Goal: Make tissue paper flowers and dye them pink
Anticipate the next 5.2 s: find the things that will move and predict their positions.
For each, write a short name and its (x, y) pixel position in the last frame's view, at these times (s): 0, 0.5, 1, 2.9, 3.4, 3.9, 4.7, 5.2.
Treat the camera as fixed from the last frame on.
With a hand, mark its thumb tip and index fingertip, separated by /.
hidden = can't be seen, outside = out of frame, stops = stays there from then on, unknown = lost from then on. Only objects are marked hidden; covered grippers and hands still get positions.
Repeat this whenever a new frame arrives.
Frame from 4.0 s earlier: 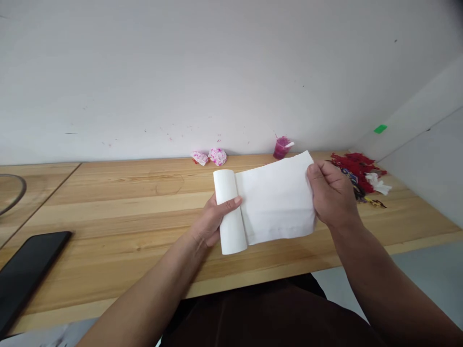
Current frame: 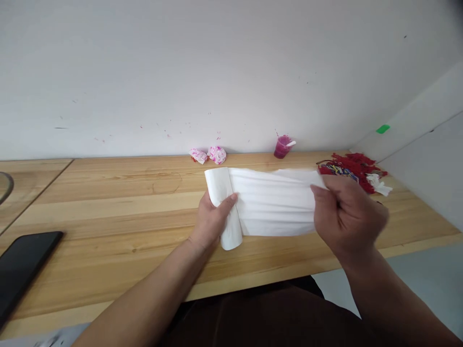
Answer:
white tissue paper roll: (224, 208) (225, 208) (229, 211) (224, 208) (230, 213) (234, 215) (230, 209) (229, 207)
white tissue sheet: (279, 203) (297, 196) (307, 193) (305, 194) hidden hidden hidden hidden
white tissue sheet: hidden (241, 197) (248, 208) hidden (306, 195) (312, 194) hidden hidden
white tissue sheet: hidden hidden hidden (249, 203) (257, 211) (262, 207) (279, 197) (297, 193)
left hand: (239, 193)/(231, 189) (235, 189)/(229, 188) (237, 189)/(240, 191) (237, 190)/(231, 185) (233, 187)/(242, 187) (232, 188)/(247, 187) (245, 199)/(239, 190) (238, 192)/(230, 188)

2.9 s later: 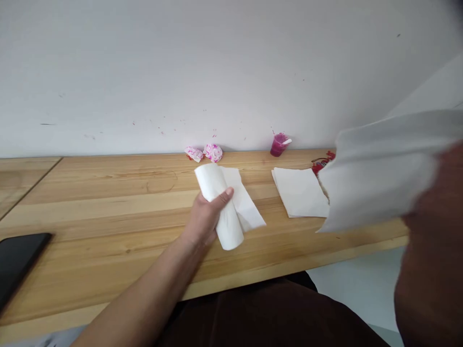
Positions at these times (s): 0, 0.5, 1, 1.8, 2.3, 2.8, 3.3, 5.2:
white tissue paper roll: (220, 206) (226, 211) (230, 213) (225, 207) (225, 205) (231, 209) (233, 211) (224, 205)
white tissue sheet: (245, 200) (252, 208) (258, 205) (274, 194) (292, 191) (302, 188) (297, 193) (297, 193)
left hand: (233, 187)/(226, 183) (228, 185)/(237, 185) (228, 186)/(243, 185) (240, 197)/(235, 188) (234, 190)/(226, 185) (240, 193)/(234, 186) (241, 195)/(237, 186) (240, 195)/(230, 188)

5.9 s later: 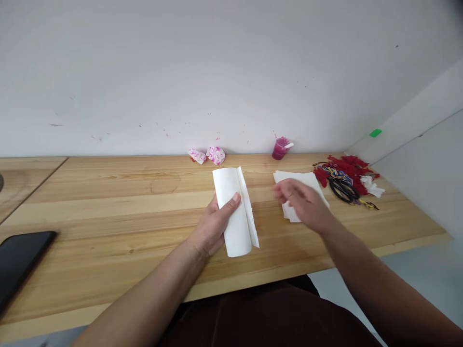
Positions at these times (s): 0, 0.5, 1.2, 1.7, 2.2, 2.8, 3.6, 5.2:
white tissue paper roll: (233, 212) (233, 206) (225, 204) (223, 201) (225, 202) (232, 210) (242, 212) (323, 151)
white tissue sheet: hidden (263, 198) (274, 195) (276, 205) (290, 200) (301, 197) (304, 197) (304, 197)
left hand: (243, 193)/(239, 193) (229, 185)/(245, 186) (240, 193)/(236, 187) (231, 189)/(222, 183) (214, 175)/(233, 187) (228, 184)/(238, 193) (245, 199)/(238, 187) (256, 220)/(252, 215)
right hand: (280, 185)/(274, 192) (267, 174)/(268, 183) (299, 170)/(295, 180) (318, 197)/(306, 188) unknown

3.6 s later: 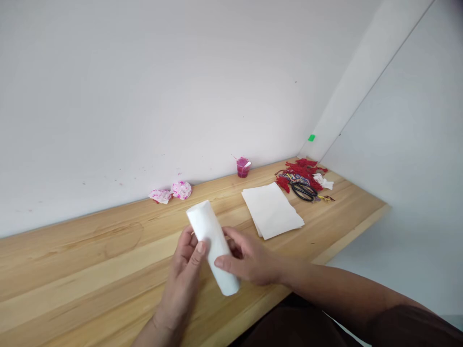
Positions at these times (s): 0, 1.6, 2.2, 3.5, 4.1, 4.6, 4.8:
white tissue paper roll: (213, 248) (276, 161) stops
white tissue sheet: (271, 210) (271, 210) (271, 210) (272, 210) (268, 210) (250, 214) (248, 233)
left hand: (205, 238)/(202, 222) (229, 251)/(226, 245) (231, 252)/(226, 244) (229, 252)/(224, 246) (225, 246)/(221, 240) (242, 257)/(220, 225) (224, 248)/(225, 245)

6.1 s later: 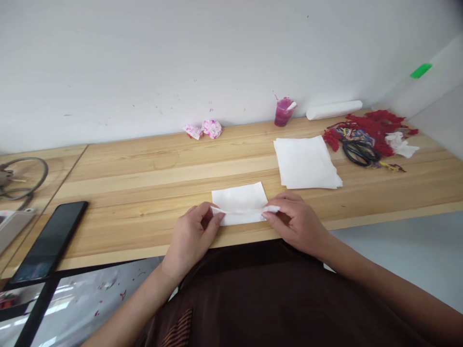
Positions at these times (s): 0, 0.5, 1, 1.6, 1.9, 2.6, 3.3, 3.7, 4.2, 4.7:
left hand: (220, 215)/(219, 216) (219, 199)/(214, 212) (220, 195)/(211, 211) (219, 193)/(208, 209) (219, 193)/(208, 209) (219, 195)/(210, 208) (219, 194)/(215, 196) (219, 196)/(216, 201) (222, 204)/(224, 192) (247, 214)/(240, 197)
right hand: (266, 215)/(266, 217) (260, 195)/(280, 202) (260, 187)/(280, 196) (260, 186)/(279, 194) (260, 186)/(277, 194) (260, 188)/(275, 195) (262, 187)/(267, 183) (260, 183)/(262, 185) (261, 178)/(266, 176) (256, 181)/(260, 179)

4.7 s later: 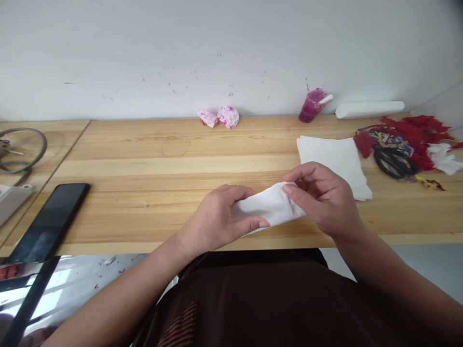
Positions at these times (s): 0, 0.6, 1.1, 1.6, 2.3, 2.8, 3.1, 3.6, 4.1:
white tissue sheet: (269, 206) (263, 168) (261, 165) (265, 161) (264, 169) (258, 175) (256, 175) (256, 174) (261, 176)
left hand: (270, 223)/(260, 201) (257, 148)/(255, 163) (258, 173)/(259, 157) (254, 156)/(261, 150) (260, 172)/(260, 151) (252, 154)/(247, 158) (249, 154)/(238, 157) (246, 151)/(235, 134) (259, 166)/(260, 164)
right hand: (284, 186)/(288, 184) (284, 138)/(265, 146) (259, 151)/(259, 149) (264, 148)/(264, 143) (267, 146)/(262, 146) (257, 160)/(257, 158) (255, 164)/(260, 165) (257, 166)/(265, 168) (259, 153)/(258, 152)

